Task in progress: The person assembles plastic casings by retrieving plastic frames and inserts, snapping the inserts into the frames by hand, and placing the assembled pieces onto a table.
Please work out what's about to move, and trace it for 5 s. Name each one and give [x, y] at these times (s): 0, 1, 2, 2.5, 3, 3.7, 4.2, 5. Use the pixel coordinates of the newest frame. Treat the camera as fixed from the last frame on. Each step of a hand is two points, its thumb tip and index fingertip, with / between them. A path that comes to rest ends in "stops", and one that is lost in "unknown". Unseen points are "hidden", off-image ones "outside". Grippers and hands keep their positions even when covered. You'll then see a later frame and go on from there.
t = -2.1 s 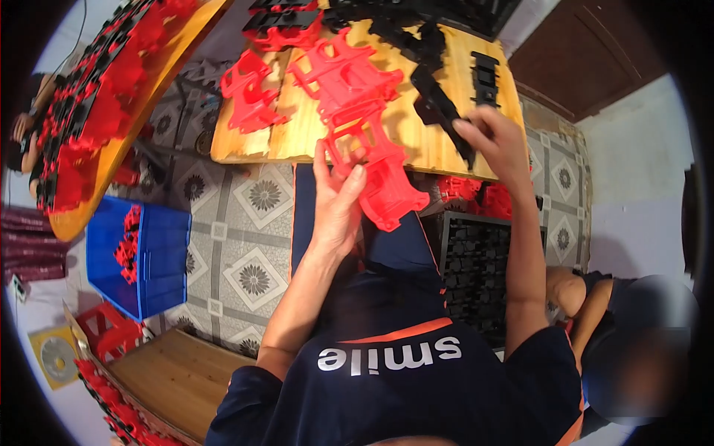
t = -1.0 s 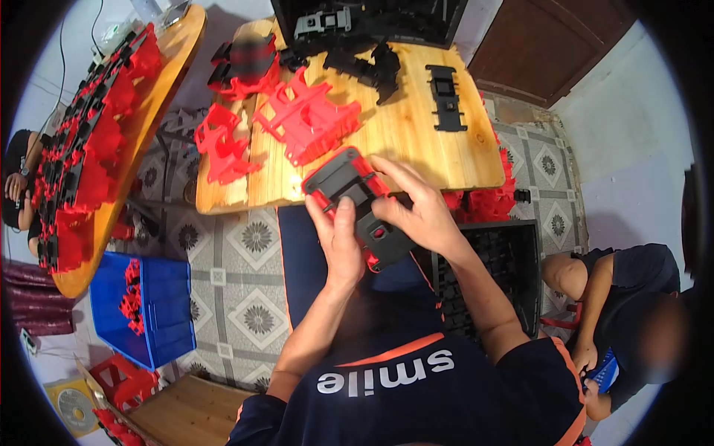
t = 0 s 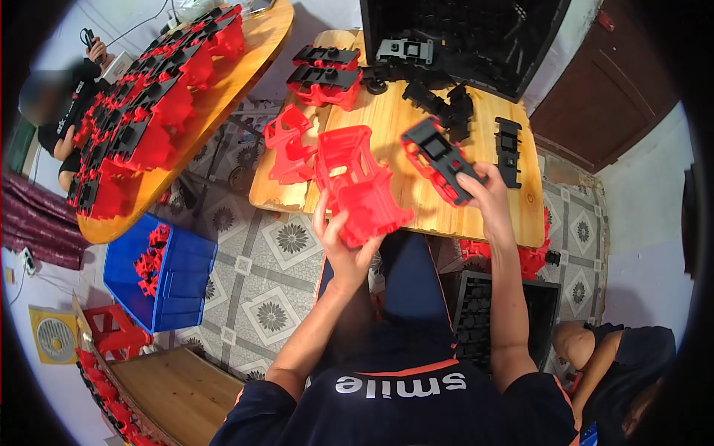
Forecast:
red plastic frame: [433, 167] [341, 129] [337, 130] [320, 115] stops
black plastic insert: [444, 158] [342, 110] [337, 118] [320, 103] stops
red plastic frame: [290, 145] [328, 197] [518, 207] [560, 190] [415, 194] [405, 203] [394, 210] [311, 183]
black plastic insert: [508, 152] [508, 152] [508, 152] [508, 152] [511, 153] [437, 199] [414, 208] [313, 173]
red plastic frame: [359, 192] [259, 249] [488, 196] stops
red plastic frame: [355, 162] [270, 241] [488, 162] stops
left hand: [382, 227]/[348, 208] [311, 282]/[249, 290] [367, 149]/[359, 130] [466, 188]/[446, 139] [407, 199]/[387, 164] [404, 206]/[373, 167] [405, 210]/[362, 167] [293, 167]/[280, 163]
right hand: [463, 175]/[470, 164] [365, 228]/[364, 218] [525, 248]/[530, 234] [553, 244]/[561, 233] [520, 164]/[519, 150] [459, 229]/[450, 208] [430, 222]/[431, 191] [339, 181]/[355, 156]

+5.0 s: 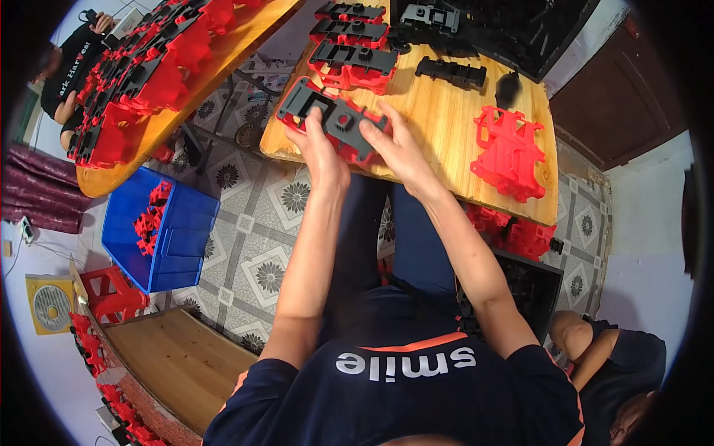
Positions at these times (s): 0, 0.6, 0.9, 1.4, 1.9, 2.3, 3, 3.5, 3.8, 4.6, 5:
red plastic frame: [330, 129] [316, 94] [319, 90] stops
black plastic insert: [335, 118] [316, 85] [318, 79] stops
red plastic frame: [508, 169] [508, 169] [508, 169] [507, 161] [441, 133] [402, 139] [409, 144] [410, 164] [347, 169] [290, 160] [295, 174]
black plastic insert: [451, 74] [451, 74] [451, 74] [451, 74] [451, 74] [439, 69] [434, 140] [430, 164] [351, 159] [297, 147] [301, 160]
red plastic frame: [510, 134] [510, 134] [510, 134] [507, 131] [542, 165] stops
left hand: [314, 110]/[299, 107] [292, 80]/[271, 95] [298, 88]/[257, 106] [504, 156]/[474, 111] [404, 139]/[416, 125] [375, 139]/[387, 126] [398, 142]/[395, 117] [422, 162]/[406, 122] [336, 153]/[321, 136] [298, 154]/[254, 149] [256, 167]/[251, 147]
right hand: [363, 126]/[378, 106] [364, 85]/[379, 60] [498, 125]/[515, 106] [532, 175]/[546, 158] [471, 79]/[482, 68] [443, 66]/[446, 55] [446, 172]/[438, 146] [436, 131]/[440, 104] [405, 175]/[408, 118] [322, 166]/[316, 131] [322, 173]/[312, 150]

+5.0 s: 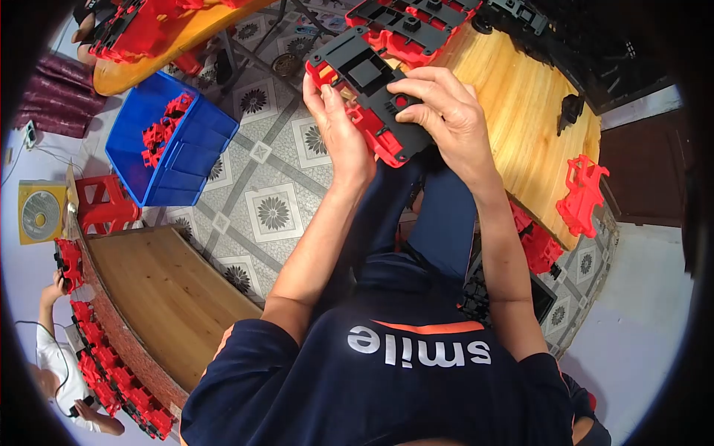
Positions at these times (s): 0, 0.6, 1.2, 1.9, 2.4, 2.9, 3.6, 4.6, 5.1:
red plastic frame: [363, 107] [363, 100] [347, 110] [366, 60] stops
black plastic insert: [376, 94] [377, 94] [350, 101] [368, 52] stops
red plastic frame: [582, 195] [582, 195] [582, 195] [582, 195] [582, 195] [500, 134] [493, 129] [491, 140] [479, 141]
black plastic insert: [570, 113] [570, 113] [570, 113] [570, 113] [570, 113] [570, 113] [543, 144] [541, 154] [518, 147]
left hand: [320, 85]/[315, 65] [316, 81]/[321, 59] [335, 90]/[312, 78] [368, 43]/[317, 55] [383, 66]/[329, 59] [517, 125]/[482, 96] [503, 122]/[485, 91] [504, 133]/[484, 88] [518, 133]/[480, 82]
right hand: [398, 115]/[398, 87] [397, 123]/[394, 94] [387, 113]/[389, 93] [445, 10]/[473, 8] [605, 185]/[632, 199] [584, 156]/[581, 138] [561, 176]/[568, 155] [559, 185]/[568, 166] [543, 174]/[557, 150]

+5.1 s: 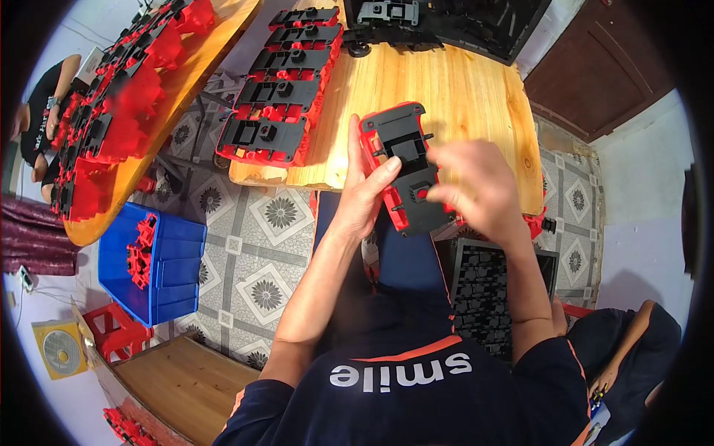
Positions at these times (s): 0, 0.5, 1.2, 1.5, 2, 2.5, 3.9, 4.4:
red plastic frame: [290, 69] [290, 69] [290, 69] [290, 69] [290, 69] [290, 69] [183, 310] outside
black plastic insert: [290, 60] [290, 60] [290, 60] [290, 60] [290, 60] [290, 60] [181, 308] outside
red plastic frame: [278, 103] [278, 103] [278, 103] [278, 103] [278, 103] [278, 103] [207, 350] outside
black plastic insert: [278, 93] [278, 93] [278, 93] [278, 93] [278, 93] [278, 93] [204, 350] outside
red plastic frame: [263, 144] [263, 144] [263, 144] [263, 144] [263, 144] [263, 144] [226, 393] outside
black plastic insert: [262, 134] [262, 134] [262, 134] [262, 134] [262, 134] [262, 134] [220, 395] outside
red plastic frame: [385, 173] [315, 223] [179, 419] [153, 442] [135, 425] hidden [141, 440] [141, 440]
black plastic insert: [409, 168] [316, 233] [174, 409] [146, 441] hidden hidden [135, 444] [135, 444]
red and black assembled casing: [303, 38] [303, 38] [303, 38] [303, 38] [303, 38] [303, 38] [162, 273] outside
left hand: [397, 159]/[355, 122] [266, 216]/[252, 176] [200, 400]/[163, 400] [137, 429]/[149, 439] [126, 425]/[128, 421] [242, 182]/[227, 182] [244, 405]/[208, 418] outside
right hand: [436, 188]/[440, 155] [357, 224]/[335, 144] [211, 396]/[177, 360] [263, 347]/[244, 334] [325, 319]/[313, 307] [349, 71]/[366, 61] [184, 281]/[182, 253] outside/[158, 441]

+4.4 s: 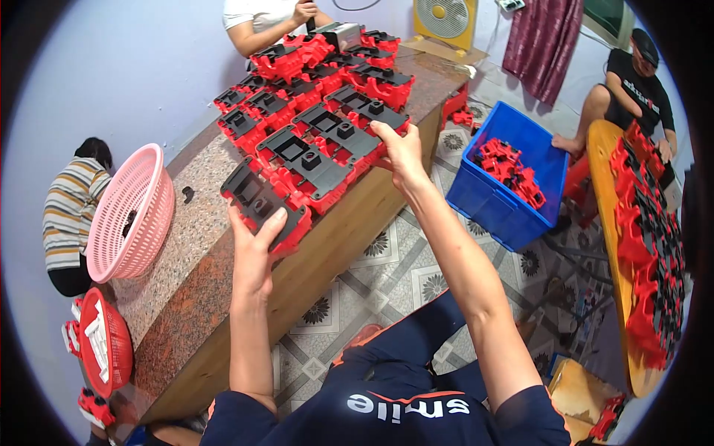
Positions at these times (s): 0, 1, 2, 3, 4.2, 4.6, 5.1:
red plastic frame: [340, 142] hidden [353, 114] hidden hidden hidden hidden
black plastic insert: [337, 130] hidden [347, 101] hidden hidden hidden hidden
red plastic frame: [307, 171] hidden [321, 136] hidden hidden hidden hidden
black plastic insert: [303, 159] hidden [316, 123] hidden hidden hidden hidden
red plastic frame: [268, 212] hidden [284, 159] hidden hidden hidden hidden
black plastic insert: [261, 202] hidden [279, 147] hidden hidden hidden hidden
red and black assembled casing: [369, 113] hidden [378, 92] hidden hidden hidden hidden
red and black assembled casing: [608, 418] [608, 418] [535, 202] hidden hidden hidden hidden
left hand: [282, 214]/[248, 188] [467, 347]/[485, 316] [482, 329]/[493, 291] [497, 358]/[519, 341] outside stops
right hand: [373, 124]/[389, 123] [582, 409]/[591, 417] [536, 242]/[565, 214] [495, 369]/[506, 361] outside outside outside

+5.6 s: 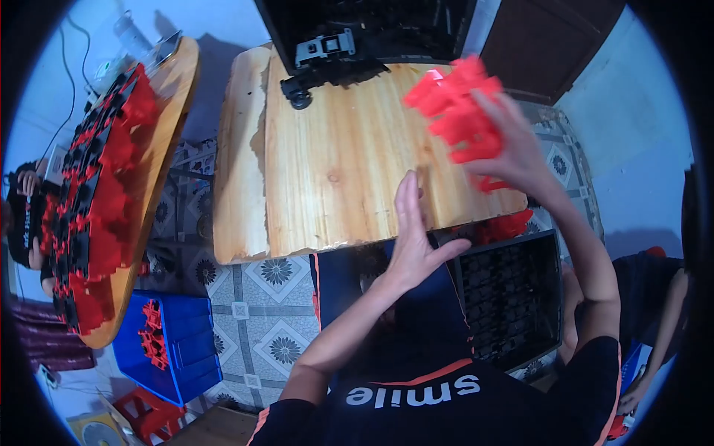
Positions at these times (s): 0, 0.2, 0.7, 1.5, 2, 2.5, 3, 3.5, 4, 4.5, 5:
stack of red plastic frames: [463, 117] [364, 136] [346, 111] [343, 107] [343, 107] [343, 107] [343, 107] [343, 107] [343, 107] [343, 107] [340, 96]
stack of red plastic frames: hidden hidden hidden [507, 217] [506, 217] [523, 210] [487, 240] [291, 190] [272, 150] [267, 150] [264, 149]
black plastic insert: hidden hidden hidden hidden hidden hidden hidden [376, 80] [361, 49] [433, 77] [436, 149]
left hand: [467, 243]/[409, 173] [398, 181]/[340, 157] [299, 135]/[264, 133] [379, 193]/[356, 171] [378, 193]/[357, 173] [376, 196]/[361, 172] [474, 308]/[499, 295] [236, 170]/[239, 166] [298, 174]/[263, 141] [329, 172]/[296, 129] [336, 127]/[342, 101]
right hand: [474, 166]/[480, 92] [368, 166]/[374, 117] [452, 145]/[457, 128] [510, 212]/[528, 221] [505, 219]/[514, 225] [531, 210]/[534, 208] [508, 236]/[483, 220] [365, 182]/[363, 165] [355, 37]/[372, 22] [464, 61]/[457, 58] [380, 106]/[375, 100]

